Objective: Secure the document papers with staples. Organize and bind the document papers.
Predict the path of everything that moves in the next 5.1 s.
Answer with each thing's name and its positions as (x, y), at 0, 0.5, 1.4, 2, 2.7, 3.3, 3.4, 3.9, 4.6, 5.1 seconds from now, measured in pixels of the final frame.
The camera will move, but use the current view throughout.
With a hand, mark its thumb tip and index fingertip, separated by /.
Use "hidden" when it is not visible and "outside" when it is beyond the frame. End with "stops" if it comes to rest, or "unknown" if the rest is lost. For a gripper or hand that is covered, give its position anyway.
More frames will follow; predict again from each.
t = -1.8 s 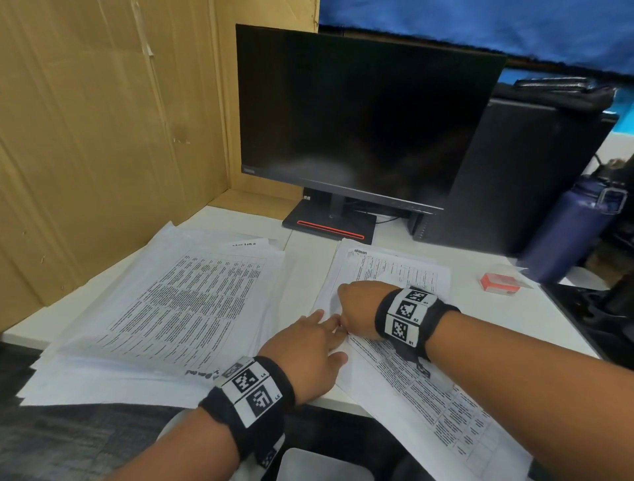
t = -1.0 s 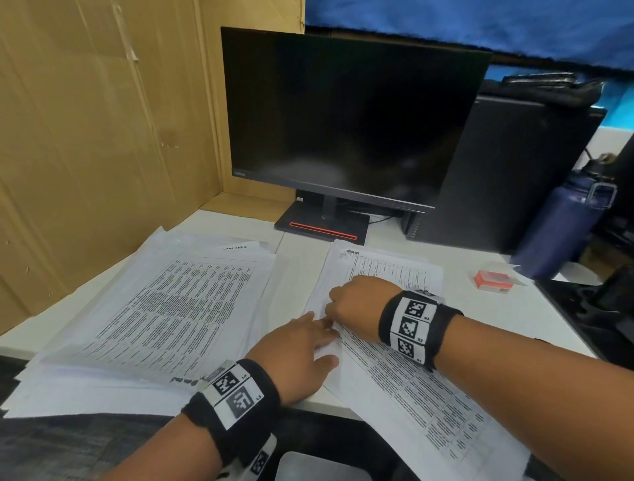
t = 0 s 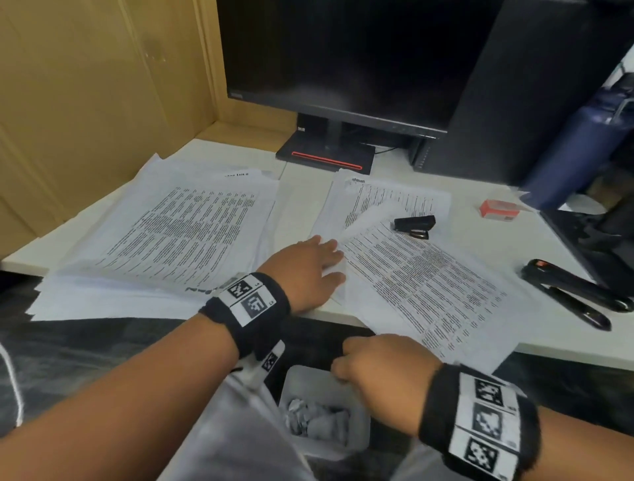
printed paper set: (424, 290) (424, 290) (424, 290) (424, 290) (476, 159) (464, 185) (465, 181) (450, 178) (457, 170) (483, 215)
small black stapler: (414, 226) (414, 226) (439, 215) hidden hidden hidden hidden (545, 213) stops
left hand: (343, 271)/(343, 245) (343, 270)/(343, 245) (341, 271)/(342, 242) (343, 271)/(338, 231) (363, 155)/(377, 120) (370, 179)/(382, 159) (368, 174)/(384, 156) (364, 184)/(378, 172) (351, 159)/(366, 169) (428, 158)/(467, 126)
right hand: (362, 372)/(345, 373) (352, 386)/(339, 378) (442, 218)/(449, 215) (469, 259)/(475, 242) (527, 178)/(529, 161) (509, 202)/(527, 171) (503, 206)/(519, 181) (484, 210)/(474, 201) (498, 212)/(572, 162) (504, 231)/(495, 213)

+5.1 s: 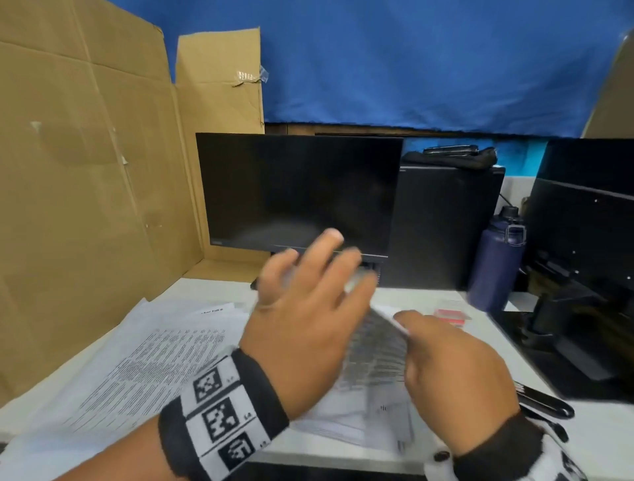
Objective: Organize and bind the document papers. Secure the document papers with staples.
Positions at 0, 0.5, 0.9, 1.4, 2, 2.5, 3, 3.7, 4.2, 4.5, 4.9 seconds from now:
printed paper set: (376, 352) (363, 290) (341, 329) (346, 326) (350, 329) (352, 338) (331, 370) (385, 449) (382, 468) outside (354, 385)
large black stapler with orange mark: (543, 407) (543, 407) (543, 407) (543, 407) (543, 407) (543, 407) (500, 387) (485, 330) (479, 342) (478, 338) (481, 359)
left hand: (328, 313)/(353, 286) (291, 298)/(298, 282) (291, 340)/(293, 313) (292, 332)/(298, 317) (297, 330)/(304, 323) (300, 338)/(304, 333) (279, 351)/(275, 375) (332, 407)/(313, 437) (345, 412)/(329, 441) (357, 427)/(348, 452) (297, 349)/(306, 353)
right hand: (412, 358)/(398, 343) (413, 312)/(410, 298) (386, 356)/(386, 338) (391, 353)/(385, 329) (388, 353)/(387, 326) (402, 336)/(430, 280) (507, 396)/(514, 396) (479, 310)/(447, 305) (470, 322)/(437, 324) (451, 318)/(443, 333) (468, 353)/(475, 355)

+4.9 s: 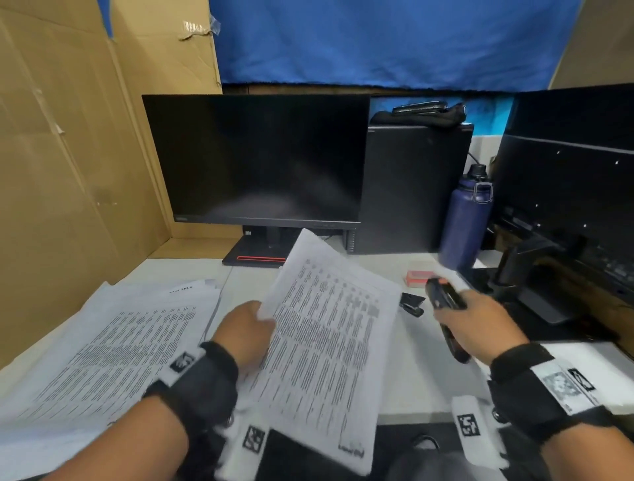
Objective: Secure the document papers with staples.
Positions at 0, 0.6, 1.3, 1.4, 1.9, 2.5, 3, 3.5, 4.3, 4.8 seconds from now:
printed paper set: (322, 347) (285, 321) stops
printed paper set: (114, 357) (114, 357) (114, 357) (127, 359) (131, 346) (170, 319) (239, 240) (253, 301) (303, 350) (295, 376)
small black stapler: (412, 303) (412, 303) (412, 303) (412, 303) (412, 303) (412, 303) (403, 300) (395, 297) (333, 282) (318, 315)
large black stapler with orange mark: (448, 312) (462, 331) (462, 344) stops
left hand: (269, 319)/(279, 322) (210, 306)/(201, 313) (76, 326)/(73, 326) (75, 319)/(66, 322) (61, 302)/(63, 312) (84, 307)/(68, 313) (157, 194)/(174, 189) (198, 279)/(205, 258) (289, 332)/(297, 298) (272, 316)/(292, 327)
right hand: (437, 308)/(444, 310) (455, 339)/(484, 337) (338, 366)/(350, 339) (305, 353)/(315, 330) (199, 307)/(209, 307) (224, 265)/(218, 260) (308, 201)/(314, 175) (388, 305)/(397, 294) (320, 302)/(348, 230) (303, 332)/(303, 304)

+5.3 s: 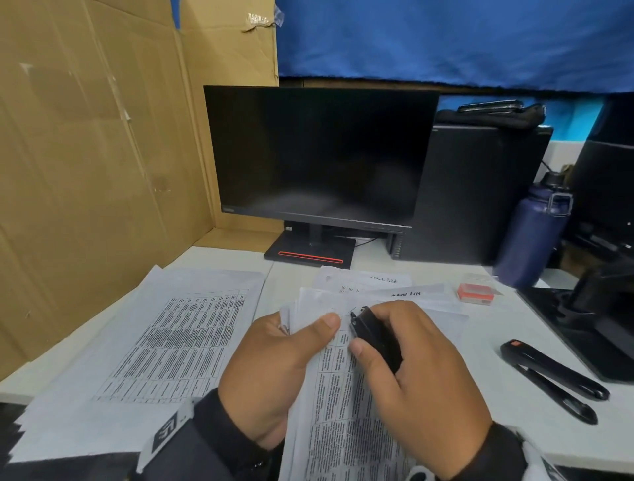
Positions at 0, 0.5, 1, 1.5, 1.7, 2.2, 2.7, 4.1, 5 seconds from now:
printed paper set: (347, 402) (345, 396) (356, 399) (367, 407) (359, 401) (357, 405) (362, 412) stops
small black stapler: (374, 335) (374, 339) (388, 331) (383, 337) (388, 339) (393, 339) (386, 336) (384, 353) (380, 354)
left hand: (338, 326)/(347, 324) (339, 323)/(356, 317) (338, 320)/(355, 318) (344, 326)/(363, 322) (346, 332)/(363, 323) (357, 322)/(368, 320) (351, 323)/(378, 325) (347, 330)/(354, 325) (341, 336)/(353, 332)
right hand: (353, 347)/(363, 334) (362, 348)/(368, 329) (366, 340)/(374, 328) (358, 342)/(369, 328) (364, 350)/(376, 328) (367, 348)/(377, 327) (360, 346)/(375, 331) (356, 363)/(369, 350) (356, 363)/(366, 349)

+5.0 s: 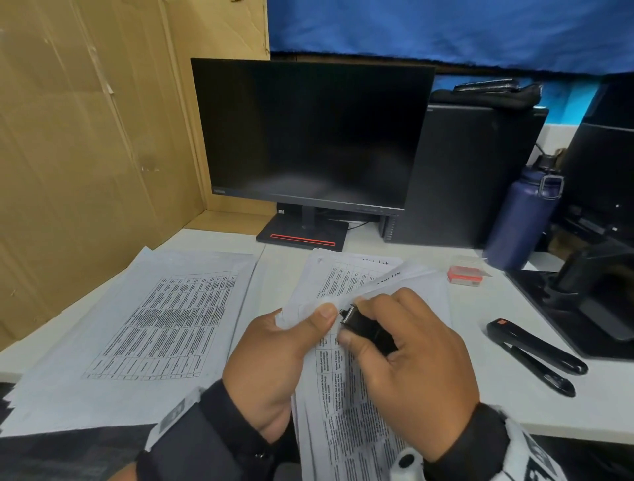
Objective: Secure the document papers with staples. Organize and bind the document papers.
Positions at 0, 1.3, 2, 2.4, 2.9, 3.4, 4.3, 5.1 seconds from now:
printed paper set: (347, 387) (355, 399) (354, 411) (356, 411) (359, 390) (356, 391) (316, 348) (230, 248)
small black stapler: (368, 328) (350, 339) (352, 351) (351, 352) (464, 333) hidden hidden (473, 346)
left hand: (330, 312)/(342, 308) (323, 319)/(331, 322) (331, 338)/(341, 343) (327, 339)/(333, 341) (292, 308)/(306, 320) (321, 305)/(329, 310) (258, 251)/(270, 260) (133, 169)/(168, 174)
right hand: (344, 337)/(353, 324) (343, 326)/(341, 326) (347, 334)/(336, 344) (344, 334)/(338, 341) (454, 333)/(462, 332) (378, 316)/(380, 322) (385, 354)/(394, 357) (332, 477)/(325, 480)

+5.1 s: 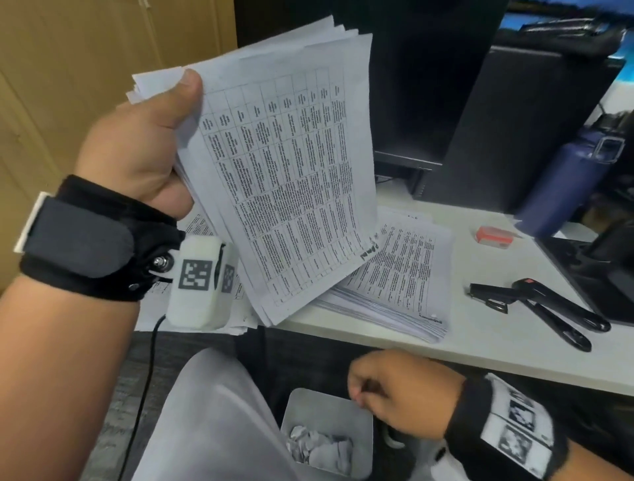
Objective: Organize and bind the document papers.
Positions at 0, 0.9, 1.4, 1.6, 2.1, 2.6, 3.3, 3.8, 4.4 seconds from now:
printed paper set: (282, 178) (422, 196) (421, 215) (418, 220) (410, 227) (441, 188) (469, 172) (426, 216) (411, 218)
left hand: (199, 82)/(226, 94) (335, 201)/(359, 182) (361, 220)/(368, 181) (362, 218)/(370, 199) (359, 231)/(362, 228) (372, 143)/(374, 165) (382, 180)/(384, 157) (361, 218)/(368, 204) (349, 223)/(358, 220)
right hand: (361, 392)/(355, 394) (501, 200)/(508, 181) (474, 234)/(534, 164) (468, 242)/(478, 205) (471, 237)/(469, 215) (562, 189)/(626, 100) (544, 187)/(542, 185) (456, 249)/(484, 222) (462, 244)/(464, 234)

